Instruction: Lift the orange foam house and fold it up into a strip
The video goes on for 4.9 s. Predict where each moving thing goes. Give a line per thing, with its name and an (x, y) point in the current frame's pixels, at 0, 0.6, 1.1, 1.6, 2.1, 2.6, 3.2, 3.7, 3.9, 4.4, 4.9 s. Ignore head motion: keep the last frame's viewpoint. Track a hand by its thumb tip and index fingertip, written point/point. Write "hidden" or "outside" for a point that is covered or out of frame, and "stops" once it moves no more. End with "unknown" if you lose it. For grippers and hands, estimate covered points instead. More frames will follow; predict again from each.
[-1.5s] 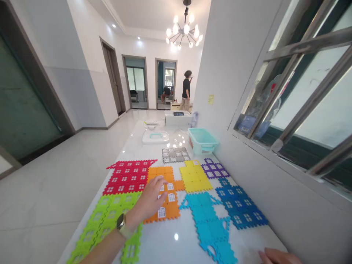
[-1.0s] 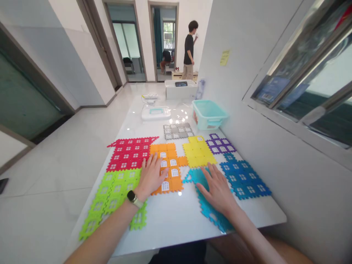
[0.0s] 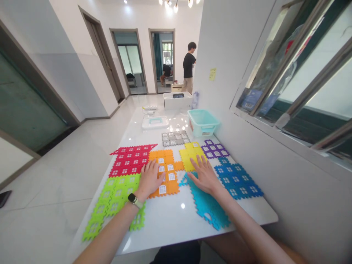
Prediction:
left hand: (163, 173)/(160, 169) (163, 173)/(161, 169) (161, 173)/(159, 162) (162, 174)/(159, 159) (162, 174)/(160, 159) (162, 175)/(162, 164) stops
right hand: (189, 175)/(192, 161) (183, 167)/(186, 160) (181, 172)/(180, 163) (179, 171)/(180, 163) (179, 171)/(179, 163) (184, 170)/(181, 163) (186, 170)/(181, 163) (185, 170)/(181, 163) (185, 170)/(180, 164) stops

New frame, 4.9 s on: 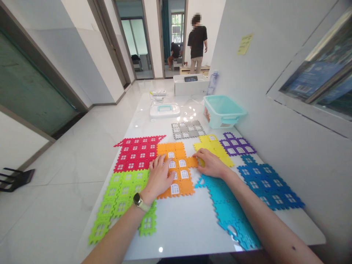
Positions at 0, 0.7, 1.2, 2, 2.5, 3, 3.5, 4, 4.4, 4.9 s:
small orange foam tile: (191, 162) (191, 162) (192, 161) (199, 133) (227, 99) (220, 114) (213, 130) stops
light teal plastic bin: (223, 111) (223, 111) (223, 111) (223, 111) (223, 111) (221, 112) (225, 115) (226, 132) stops
left hand: (172, 171)/(173, 160) (155, 159)/(158, 148) (157, 162)/(158, 155) (157, 162)/(158, 155) (157, 162)/(158, 154) (157, 162)/(158, 154) (158, 162)/(158, 154) (159, 163)/(158, 154) (160, 161)/(158, 151) (154, 161)/(157, 150)
right hand: (198, 166)/(193, 158) (190, 162)/(188, 158) (193, 159)/(190, 157) (204, 135)/(197, 128) (228, 100)/(233, 91) (224, 122)/(221, 118) (229, 128)/(228, 124) (190, 158)/(185, 148) (184, 146)/(182, 137) (177, 150)/(182, 137)

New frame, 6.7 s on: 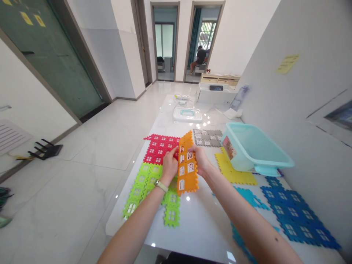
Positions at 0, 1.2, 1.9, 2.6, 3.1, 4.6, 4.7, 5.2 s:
orange foam house panel: (187, 162) (184, 170) (192, 173) (201, 186) (196, 159) (203, 171) stops
right hand: (188, 151)/(183, 148) (188, 165)/(192, 150) (188, 165)/(192, 148) (195, 178)/(189, 167) (214, 171)/(211, 164) (198, 174)/(198, 170) (197, 172)/(197, 171) (197, 174)/(194, 174)

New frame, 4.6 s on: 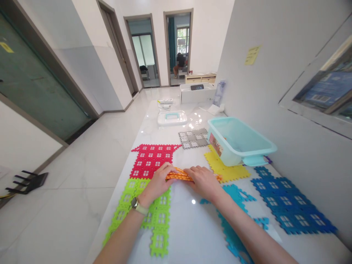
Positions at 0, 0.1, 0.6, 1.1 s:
orange foam house panel: (190, 176) (190, 176) (187, 178) (184, 184)
left hand: (175, 178)/(177, 174) (175, 178)/(177, 174) (169, 183)/(169, 178) (166, 189)/(167, 185)
right hand: (185, 180)/(185, 175) (183, 179)/(184, 177) (184, 181)/(181, 182) (181, 190)/(177, 189)

